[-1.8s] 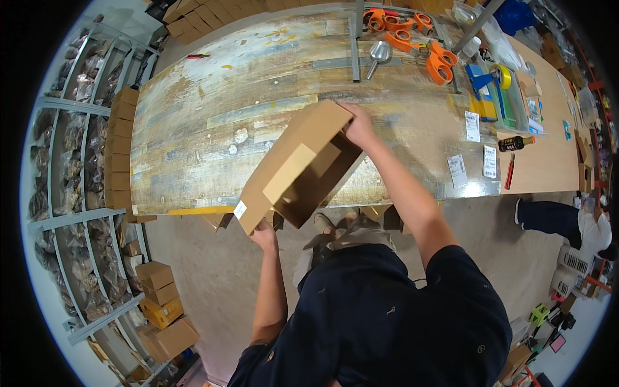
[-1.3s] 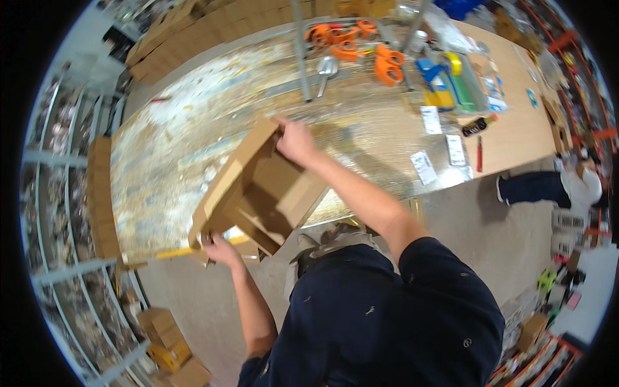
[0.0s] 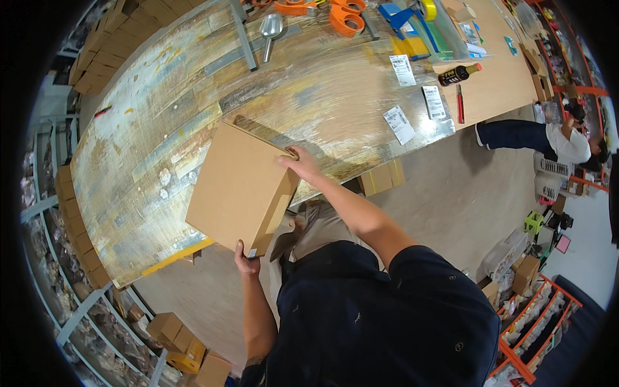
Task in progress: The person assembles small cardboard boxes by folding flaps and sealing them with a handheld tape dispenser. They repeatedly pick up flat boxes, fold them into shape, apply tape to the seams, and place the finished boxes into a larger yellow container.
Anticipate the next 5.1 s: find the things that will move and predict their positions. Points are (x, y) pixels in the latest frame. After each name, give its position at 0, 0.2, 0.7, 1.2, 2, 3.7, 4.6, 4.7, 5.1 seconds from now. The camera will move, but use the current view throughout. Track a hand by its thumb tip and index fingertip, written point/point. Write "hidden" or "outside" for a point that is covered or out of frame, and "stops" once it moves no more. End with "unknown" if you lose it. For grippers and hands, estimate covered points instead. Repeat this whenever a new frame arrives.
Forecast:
large brown cardboard mailer box: (242, 186) (235, 207) (205, 295) (215, 362) (169, 380) hidden hidden hidden hidden
left hand: (238, 242)/(242, 232) (238, 266)/(239, 255) (245, 334)/(239, 324) (248, 384)/(245, 380) outside/(192, 386) unknown
right hand: (279, 160)/(290, 149) (276, 173)/(280, 161) (220, 261)/(210, 243) (210, 341)/(209, 334) (146, 357)/(142, 349) (120, 312)/(123, 309) (103, 273)/(109, 273) (95, 263)/(101, 263) (72, 229)/(78, 231)

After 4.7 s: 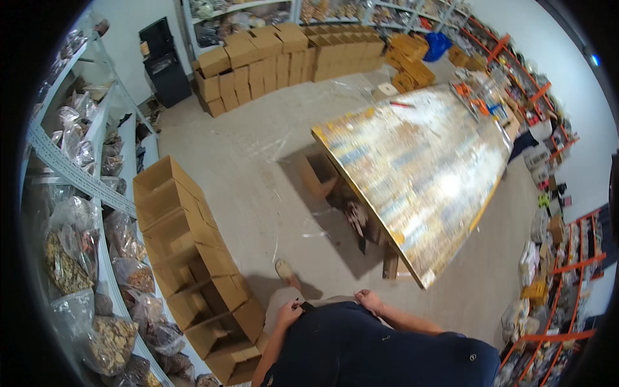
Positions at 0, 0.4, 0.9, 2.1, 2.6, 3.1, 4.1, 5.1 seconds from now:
left hand: (301, 307)/(299, 304) (256, 251)/(254, 261) (232, 160)/(230, 173) (332, 54)/(331, 59) (369, 56)/(368, 60) (395, 55)/(393, 58) (417, 78)/(417, 79) (422, 98)/(424, 101)
right hand: (355, 296)/(357, 298) (309, 232)/(312, 242) (273, 148)/(278, 156) (339, 61)/(339, 64) (372, 58)/(369, 62) (397, 56)/(393, 57) (399, 87)/(398, 91) (391, 106)/(389, 108)

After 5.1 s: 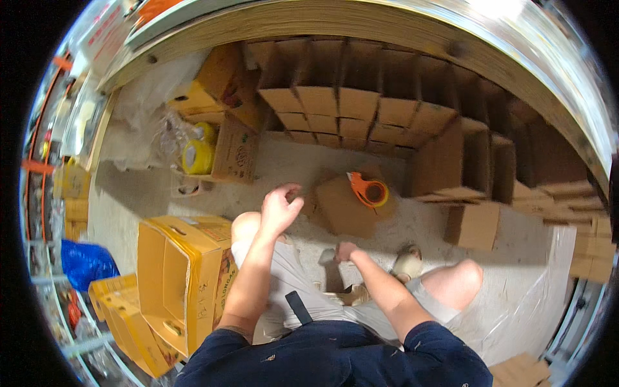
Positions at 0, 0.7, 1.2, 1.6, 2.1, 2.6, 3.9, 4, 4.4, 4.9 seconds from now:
orange handheld tape dispenser: (368, 191) (366, 189) (375, 204) (388, 199) (372, 194) (375, 207) (378, 204) (381, 205) (377, 183) (344, 197)
small brown cardboard box: (346, 205) (346, 205) (344, 201) (340, 201) (321, 211) (319, 211) (339, 200) (340, 200) (342, 199) (329, 211)
left hand: (299, 196)/(297, 183) (323, 229)/(322, 229) (335, 220)/(329, 219) (316, 210)/(311, 207) (274, 208)/(277, 204) (298, 197)/(275, 190) (326, 194)/(312, 176) (322, 193)/(311, 177) (320, 190)/(313, 177) (325, 188)/(330, 190)
right hand: (336, 259)/(340, 255) (363, 206)/(365, 198) (372, 220)/(376, 214) (383, 210)/(390, 202) (374, 195)/(375, 194) (344, 213)/(352, 208) (377, 204)/(380, 198) (375, 213)/(380, 209) (367, 208)/(380, 190) (352, 217)/(356, 194)

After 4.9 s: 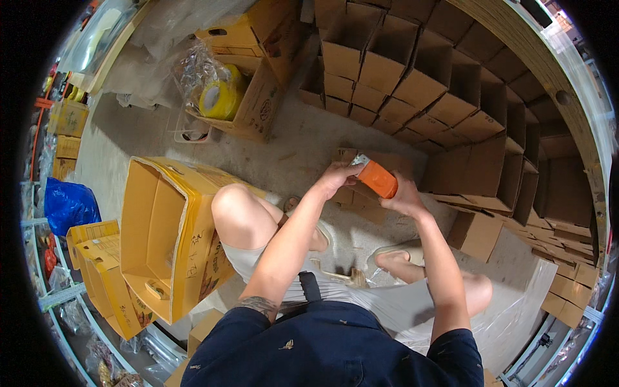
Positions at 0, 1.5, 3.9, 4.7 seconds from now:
orange handheld tape dispenser: (375, 177) (397, 199) (396, 186) (409, 187)
small brown cardboard box: (350, 188) (361, 175) (309, 61) (309, 61)
small brown cardboard box: (385, 163) (385, 163) (365, 183) (348, 177)
left hand: (358, 164)/(360, 166) (385, 183)/(391, 165) (343, 187)/(332, 180) (309, 168)/(308, 165)
right hand: (381, 200)/(387, 177) (397, 212)/(394, 190) (389, 198)/(402, 184) (389, 186)/(395, 181)

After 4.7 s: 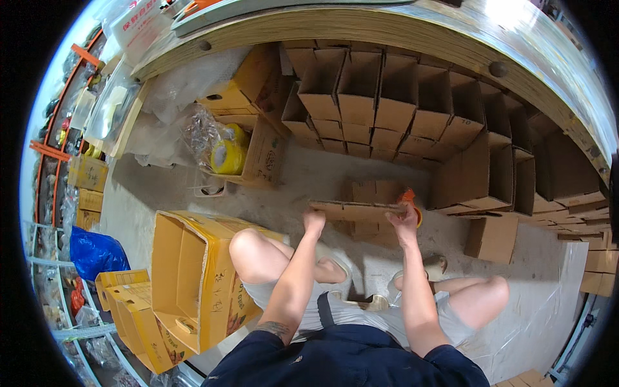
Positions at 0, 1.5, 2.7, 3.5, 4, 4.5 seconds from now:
orange handheld tape dispenser: (410, 207) (410, 207) (410, 207) (407, 211) (378, 203) (370, 218)
small brown cardboard box: (356, 210) (362, 205) (364, 210) (365, 215) (362, 218) (355, 224)
left hand: (317, 208)/(316, 205) (332, 193)/(327, 188) (352, 203)/(343, 190) (350, 208)/(338, 194) (351, 207)/(344, 195) (355, 206)/(358, 207)
right hand: (391, 211)/(396, 205) (386, 213)/(393, 211) (363, 223)/(369, 216) (399, 219)/(406, 213) (385, 230)/(396, 210) (381, 237)/(388, 216)

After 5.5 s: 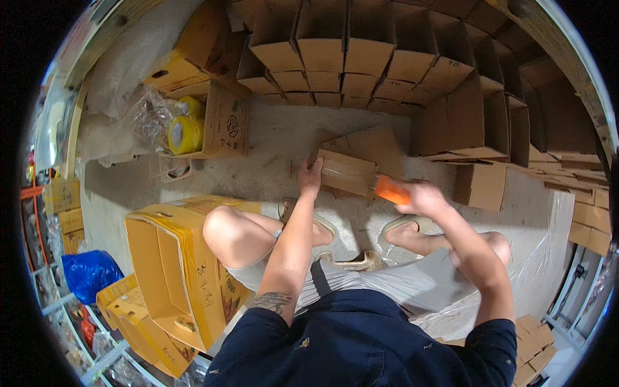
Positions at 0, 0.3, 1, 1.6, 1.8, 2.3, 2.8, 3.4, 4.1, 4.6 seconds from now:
orange handheld tape dispenser: (391, 190) (393, 190) (390, 187) (389, 154) (389, 156) (380, 155) (380, 155) (380, 155) (385, 162) (380, 156)
small brown cardboard box: (345, 173) (344, 169) (343, 169) (349, 168) (338, 172) (322, 178) (220, 106) (236, 40) stops
small brown cardboard box: (369, 150) (369, 150) (369, 150) (369, 150) (369, 150) (369, 150) (316, 185) (334, 169) (357, 155) (384, 156)
left hand: (321, 157)/(313, 154) (367, 178)/(370, 157) (373, 185)/(375, 167) (346, 149)/(332, 138) (321, 164)/(309, 165) (287, 173)/(294, 174) (321, 176)/(323, 175) (349, 184)/(342, 183) (346, 181)/(337, 177) (297, 173)/(296, 166)
right hand: (393, 207)/(388, 182) (400, 207)/(400, 190) (393, 201)/(389, 180) (382, 174)/(381, 152) (381, 163)/(380, 153) (355, 157)/(363, 155) (260, 124)/(229, 110) (315, 97)/(306, 81) (379, 177)/(384, 168) (371, 168)/(378, 162)

